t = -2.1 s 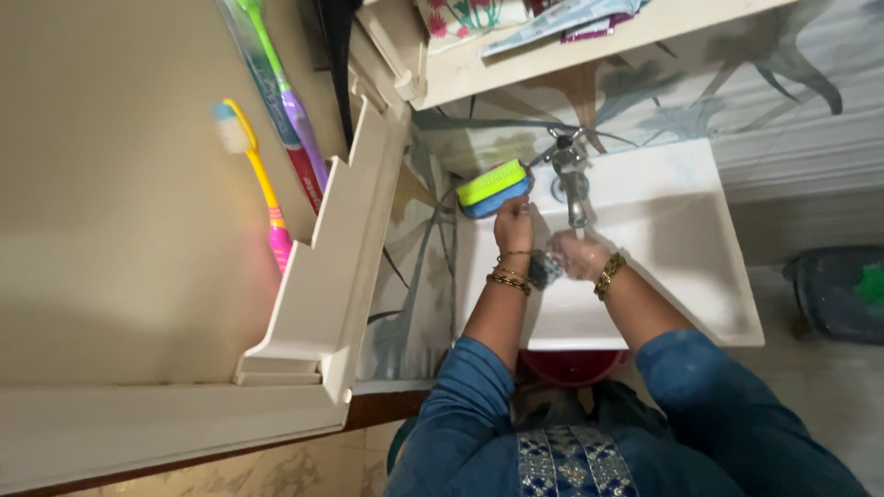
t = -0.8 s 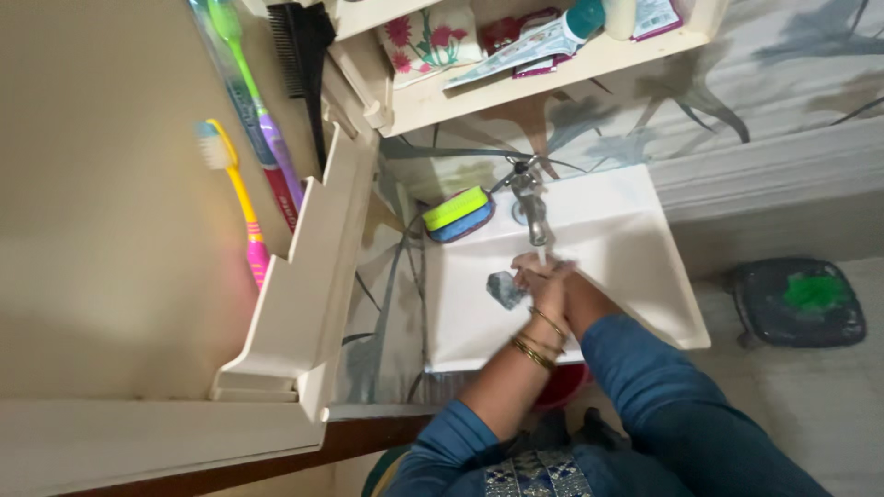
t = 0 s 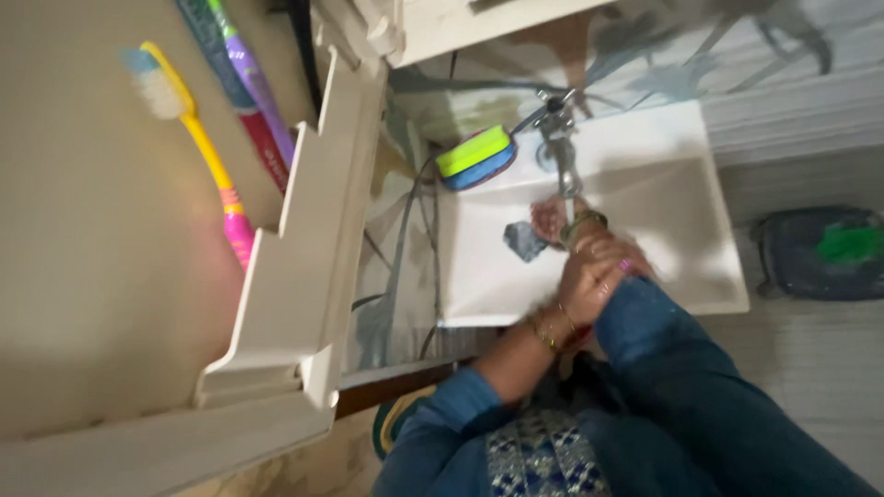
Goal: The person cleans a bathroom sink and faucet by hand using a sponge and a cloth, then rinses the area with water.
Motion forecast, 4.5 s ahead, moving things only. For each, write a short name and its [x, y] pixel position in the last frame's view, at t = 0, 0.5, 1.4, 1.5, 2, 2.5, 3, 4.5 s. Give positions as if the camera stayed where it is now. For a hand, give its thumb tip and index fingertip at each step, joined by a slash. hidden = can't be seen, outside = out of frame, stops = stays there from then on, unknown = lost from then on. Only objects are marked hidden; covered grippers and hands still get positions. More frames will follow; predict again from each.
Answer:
soap dish with green and blue scrub brush: [477, 159] [477, 159] [477, 159] [477, 159] [502, 160] [463, 191] [467, 182] [467, 182]
left hand: [632, 268]/[648, 273] [587, 232]/[594, 234] [556, 193]/[570, 223] [558, 193]/[564, 229] [522, 181]/[481, 148] [515, 161]/[481, 145] [542, 81]/[582, 80] [579, 193]/[592, 188]
right hand: [537, 200]/[532, 206] [534, 192]/[527, 201] [560, 187]/[564, 195] [549, 201]/[560, 215] [574, 194]/[579, 220] [620, 157]/[602, 163] [628, 62]/[606, 59] [602, 67]/[579, 83]

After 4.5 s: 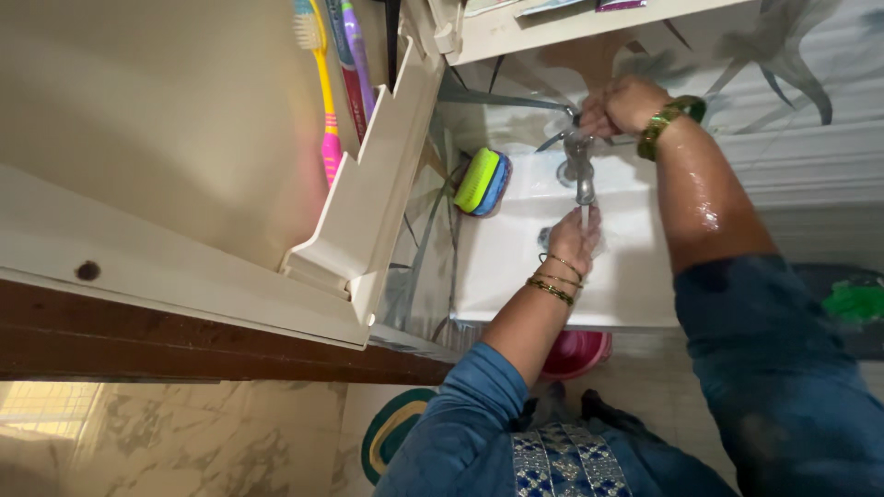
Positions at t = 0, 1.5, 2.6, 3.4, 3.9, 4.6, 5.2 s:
left hand: [578, 212]/[590, 209] [546, 264]/[550, 258] [539, 272]/[545, 264] stops
right hand: [603, 94]/[584, 106] [621, 93]/[603, 108] [587, 199]/[573, 193] [580, 156]/[580, 156] [630, 147]/[624, 139] [646, 139]/[635, 128] [570, 228]/[564, 227]

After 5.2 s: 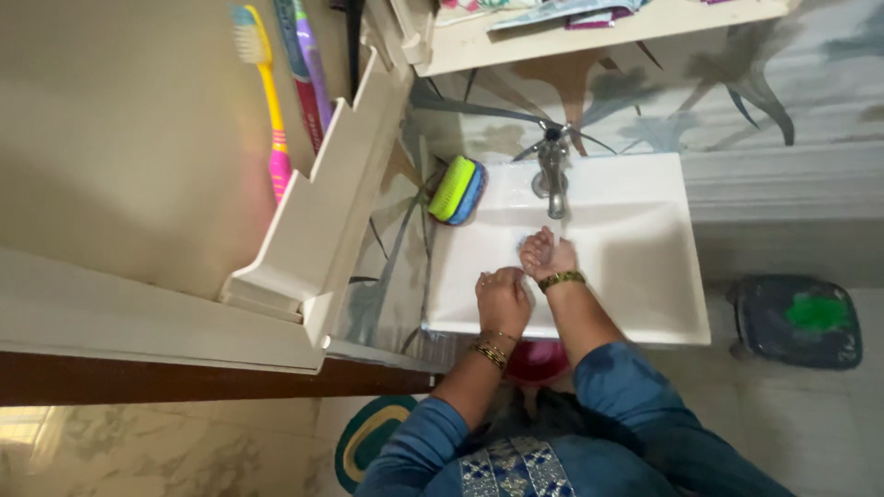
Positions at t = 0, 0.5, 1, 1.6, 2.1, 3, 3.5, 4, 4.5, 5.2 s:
small dark scrubbing pad: [533, 251] [533, 251] [533, 251] [533, 251] [533, 251] [483, 253] [486, 260] stops
left hand: [517, 283]/[521, 275] [518, 276]/[523, 269] [517, 278]/[523, 269] [517, 283]/[521, 275] [530, 278]/[528, 265] [528, 286]/[514, 269] [577, 217]/[596, 217] [544, 218]/[547, 225] [495, 236]/[491, 238] [499, 298]/[492, 279]
right hand: [551, 232]/[545, 232] outside outside [549, 229]/[547, 235] [683, 9]/outside [572, 198]/[560, 201] [534, 273]/[525, 272] [547, 210]/[537, 224] [459, 310]/[458, 308] [540, 327]/[541, 299]

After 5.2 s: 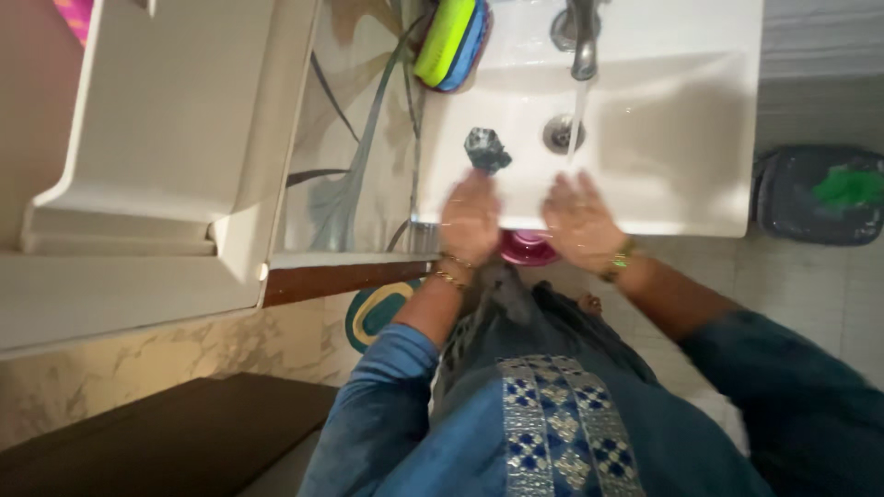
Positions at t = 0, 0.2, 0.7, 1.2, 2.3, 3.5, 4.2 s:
left hand: [498, 198]/[492, 175] [559, 196]/[553, 175] [507, 192]/[517, 190] [472, 163]/[484, 163] [489, 199]/[477, 162] [444, 199]/[440, 169] [505, 180]/[500, 158]
right hand: [544, 231]/[547, 199] [656, 235]/[670, 192] [583, 55]/[582, 83] [512, 155]/[516, 154] [637, 187]/[670, 165] [459, 202]/[427, 191] [581, 40]/[549, 55]

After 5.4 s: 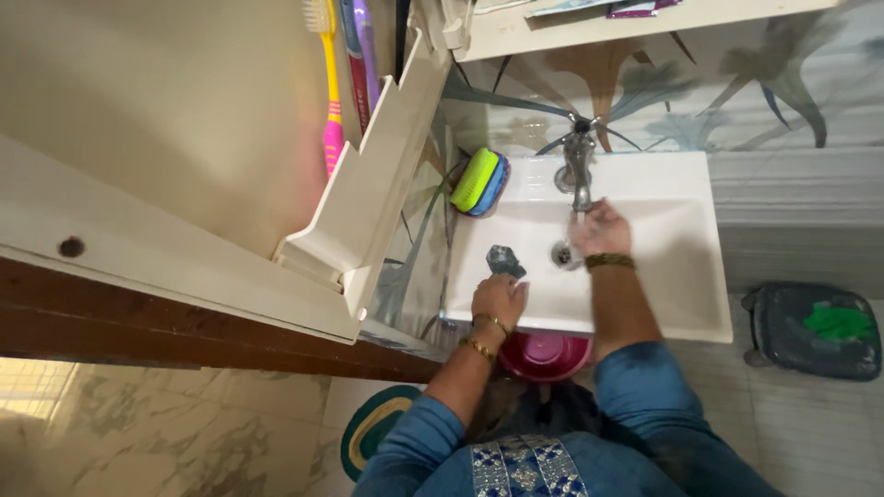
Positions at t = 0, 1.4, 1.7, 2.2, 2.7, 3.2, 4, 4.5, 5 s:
right hand: [605, 202]/[601, 198] [718, 9]/[690, 9] [571, 222]/[564, 224] [708, 88]/[698, 79] [803, 104]/[815, 103] [734, 100]/[758, 127] [633, 165]/[628, 156] [614, 150]/[614, 152] [624, 155]/[662, 163]

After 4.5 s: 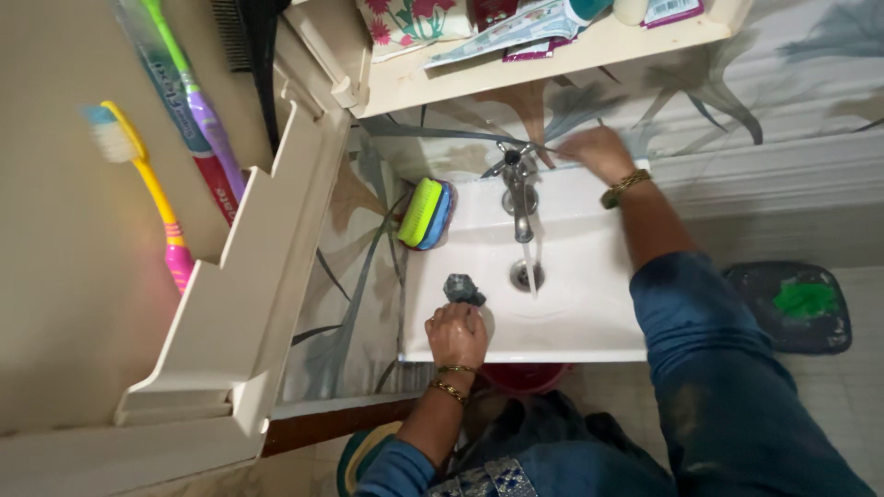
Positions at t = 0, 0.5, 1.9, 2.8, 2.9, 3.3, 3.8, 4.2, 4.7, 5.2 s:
right hand: [564, 153]/[565, 154] [574, 157]/[615, 161] [526, 247]/[522, 258] [488, 173]/[479, 164] [497, 177]/[479, 162] [538, 231]/[534, 239] [520, 113]/[511, 126] [555, 186]/[548, 195] [551, 199]/[535, 195] [531, 251]/[530, 254]

